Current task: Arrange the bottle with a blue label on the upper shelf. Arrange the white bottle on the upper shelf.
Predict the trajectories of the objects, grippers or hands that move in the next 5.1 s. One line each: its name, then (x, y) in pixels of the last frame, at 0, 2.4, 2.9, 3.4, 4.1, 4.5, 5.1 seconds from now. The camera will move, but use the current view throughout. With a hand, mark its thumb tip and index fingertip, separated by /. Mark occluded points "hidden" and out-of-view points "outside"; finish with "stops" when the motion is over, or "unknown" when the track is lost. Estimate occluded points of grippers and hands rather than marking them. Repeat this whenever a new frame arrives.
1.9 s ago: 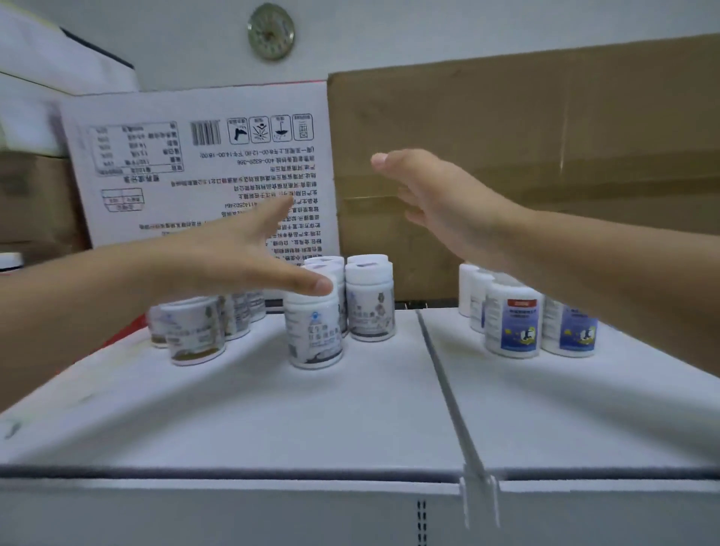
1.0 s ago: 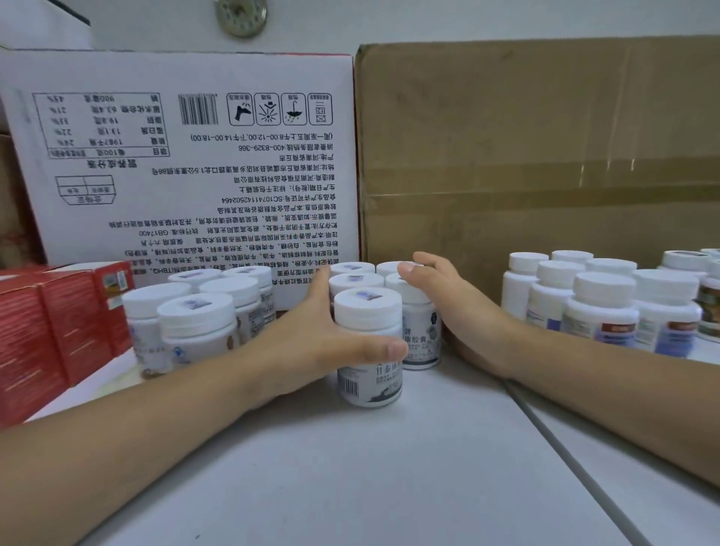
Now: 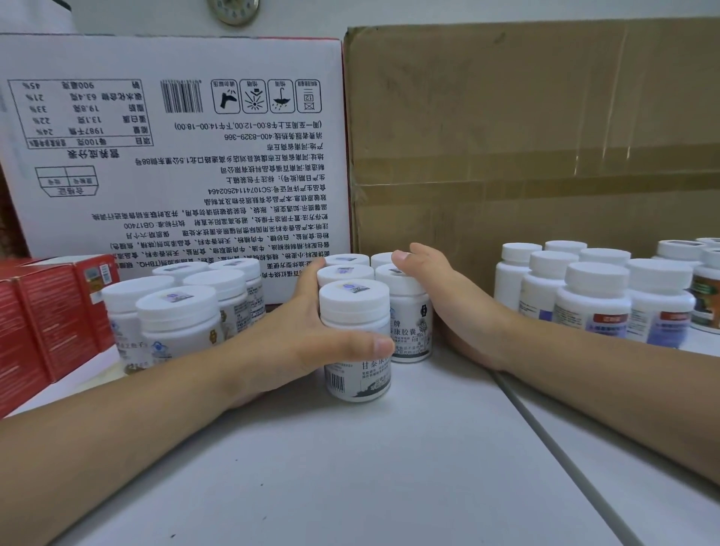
left hand: (388, 355)/(366, 264) (384, 361)/(372, 262) (382, 362)/(367, 259) (385, 365)/(369, 259) (375, 355)/(296, 199) (303, 373)/(284, 191) (149, 352)/(115, 210)
right hand: (392, 256)/(405, 240) (390, 252)/(403, 242) (416, 272)/(421, 254) (396, 258)/(407, 239) (412, 205)/(403, 196) (384, 120)/(368, 129) (208, 224)/(220, 240)

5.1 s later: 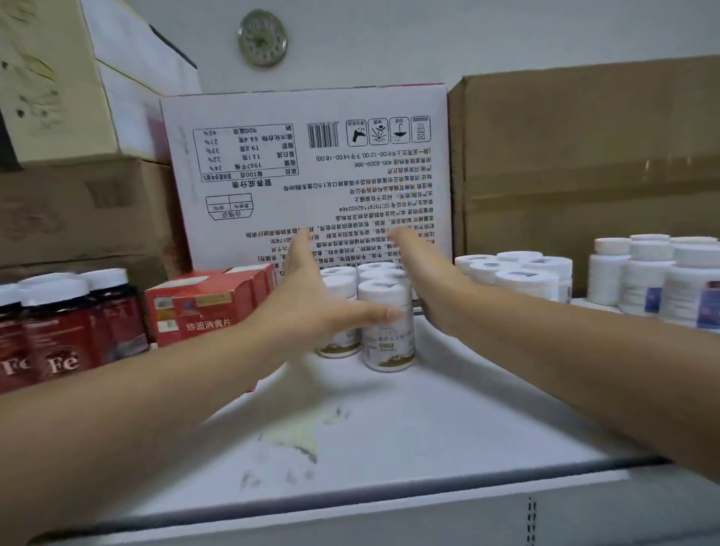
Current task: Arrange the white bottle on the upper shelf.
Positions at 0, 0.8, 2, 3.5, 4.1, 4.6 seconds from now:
left hand: (408, 319)/(316, 224) (385, 327)/(314, 253) (390, 330)/(331, 263) (384, 338)/(342, 271) (388, 347)/(348, 271) (388, 348)/(344, 270)
right hand: (385, 232)/(381, 245) (391, 248)/(355, 279) (387, 252)/(356, 280) (402, 240)/(379, 279) (405, 241)/(381, 288) (396, 239)/(368, 271)

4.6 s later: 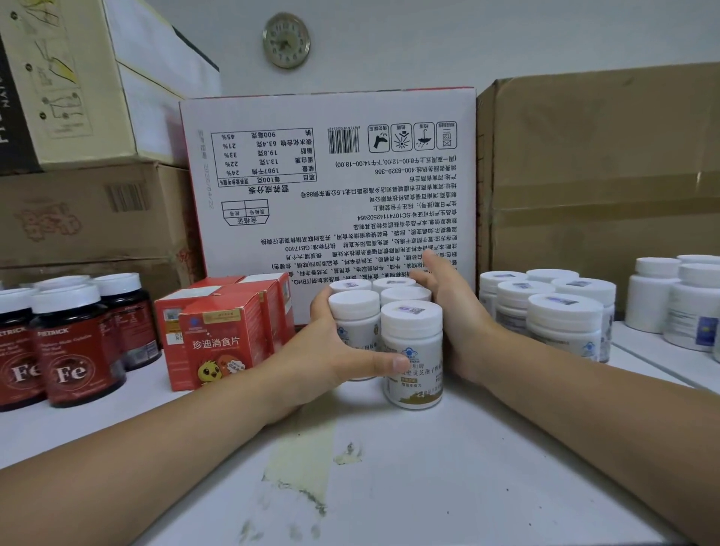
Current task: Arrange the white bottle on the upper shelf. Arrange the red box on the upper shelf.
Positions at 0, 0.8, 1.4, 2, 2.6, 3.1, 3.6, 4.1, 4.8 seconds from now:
bunch of red boxes with a cartoon chick: (225, 337) (225, 337) (225, 337) (219, 346) (204, 348) (212, 349) (215, 349) (218, 336) (218, 336)
left hand: (407, 376)/(360, 284) (254, 320)/(239, 201) (156, 360)/(176, 267) (204, 390)/(217, 288) (196, 383)/(215, 280) (204, 376)/(216, 283) (193, 388)/(219, 287) (139, 389)/(179, 257) (421, 386)/(362, 242)
right hand: (418, 254)/(387, 287) (360, 173)/(363, 179) (174, 287)/(263, 247) (169, 327)/(242, 265) (183, 318)/(229, 265) (195, 332)/(231, 275) (197, 332)/(240, 268) (174, 281)/(259, 233) (400, 263)/(392, 270)

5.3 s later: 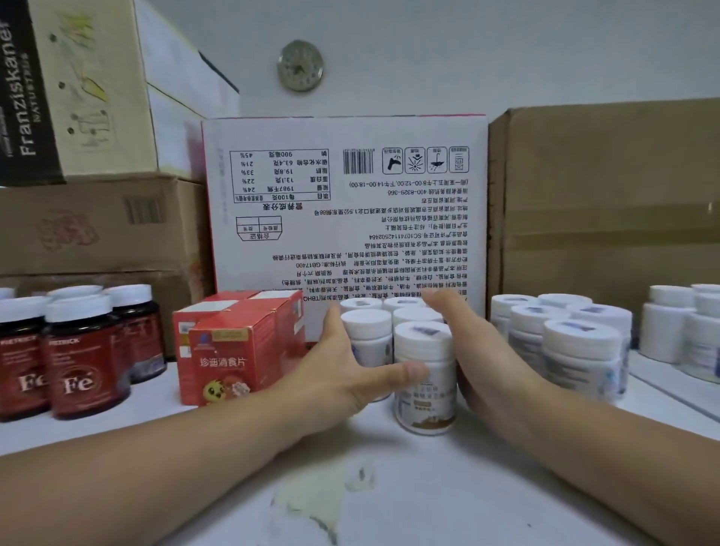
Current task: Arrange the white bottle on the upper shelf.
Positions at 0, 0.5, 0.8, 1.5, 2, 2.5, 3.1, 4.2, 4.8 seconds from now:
left hand: (431, 379)/(378, 312) (417, 365)/(370, 303) (417, 361)/(366, 300) (417, 356)/(369, 298) (406, 336)/(352, 293) (400, 294)/(335, 283) (404, 302)/(353, 282) (395, 299)/(355, 283) (390, 296)/(357, 290)
right hand: (413, 291)/(397, 297) (415, 304)/(380, 319) (418, 305)/(380, 322) (430, 279)/(404, 302) (430, 282)/(404, 306) (431, 280)/(397, 304) (433, 283)/(407, 305) stops

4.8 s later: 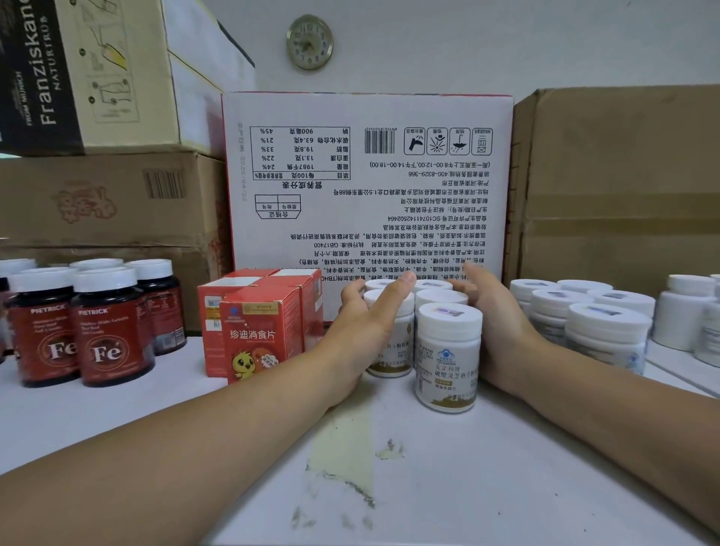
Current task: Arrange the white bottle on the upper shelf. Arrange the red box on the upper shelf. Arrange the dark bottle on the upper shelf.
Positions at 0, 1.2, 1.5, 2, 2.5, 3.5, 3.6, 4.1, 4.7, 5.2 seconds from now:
bunch of white bottles with gold labels: (435, 343) (437, 344) (378, 320) stops
left hand: (418, 275)/(377, 271) (452, 336)/(375, 260) (461, 327)/(379, 241) (390, 190)/(338, 96) (221, 319)/(217, 237) (227, 341)/(216, 238) (180, 334)/(194, 213) (31, 335)/outside (35, 335)/(74, 263) (38, 329)/(82, 264)
right hand: (459, 263)/(427, 287) (459, 262)/(428, 285) (463, 251)/(437, 270) (488, 145)/(452, 150) (225, 257)/(286, 236) (203, 255)/(283, 205) (193, 214)/(262, 167) (11, 246)/(71, 224) (47, 282)/(162, 263) (60, 291)/(147, 269)

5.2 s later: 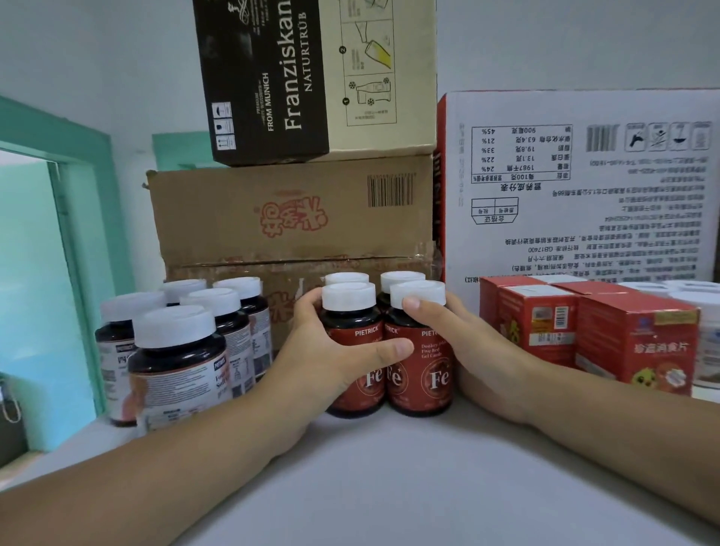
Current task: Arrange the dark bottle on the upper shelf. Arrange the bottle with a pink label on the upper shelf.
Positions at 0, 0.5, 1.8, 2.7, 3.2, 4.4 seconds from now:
bunch of dark bottles with pink and white labels: (183, 358) (183, 358) (183, 358) (189, 372) stops
left hand: (416, 353)/(344, 279) (415, 353)/(361, 290) (187, 248)/(145, 121) (105, 334)/(157, 276) (112, 340)/(168, 288) (89, 335)/(166, 282)
right hand: (398, 310)/(401, 282) (400, 310)/(401, 279) (346, 177)/(366, 146) (114, 423)/(227, 284) (131, 424)/(202, 300) (133, 346)/(237, 283)

